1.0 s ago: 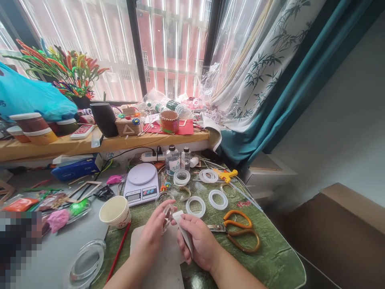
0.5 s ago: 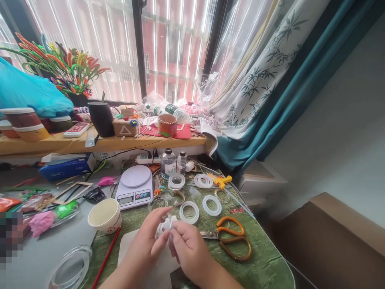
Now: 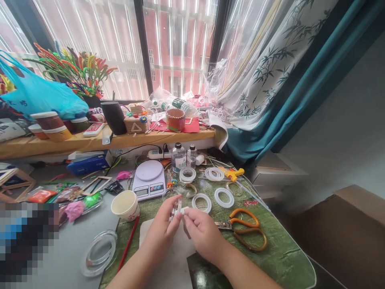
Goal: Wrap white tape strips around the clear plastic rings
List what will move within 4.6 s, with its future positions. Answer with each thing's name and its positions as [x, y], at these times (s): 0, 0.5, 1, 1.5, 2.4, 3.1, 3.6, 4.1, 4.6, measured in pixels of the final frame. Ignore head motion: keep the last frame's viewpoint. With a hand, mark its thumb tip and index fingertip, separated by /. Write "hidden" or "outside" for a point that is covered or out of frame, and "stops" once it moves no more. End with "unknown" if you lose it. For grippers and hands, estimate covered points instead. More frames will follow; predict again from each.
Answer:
clear plastic ring: [177, 210] [176, 206] [174, 210] [170, 211] [181, 219] [172, 207] [173, 212] [175, 204] [178, 212]
white tape strip: [184, 211] [178, 213] [180, 209] [182, 205] [192, 223] [177, 220] [180, 214] [184, 208] [181, 215]
left hand: [181, 214]/[182, 198] [175, 206]/[177, 193] [172, 205]/[177, 198] [168, 200]/[174, 194] [189, 228]/[185, 202] [177, 210]/[179, 198] [170, 203]/[178, 200] [175, 210]/[177, 196] [180, 214]/[183, 197]
right hand: [184, 210]/[184, 223] [179, 216]/[182, 227] [176, 222]/[175, 232] [181, 202]/[178, 213] [190, 204]/[182, 211] [179, 219]/[182, 234] [175, 229]/[172, 237] [176, 210]/[177, 220] [179, 214]/[184, 229]

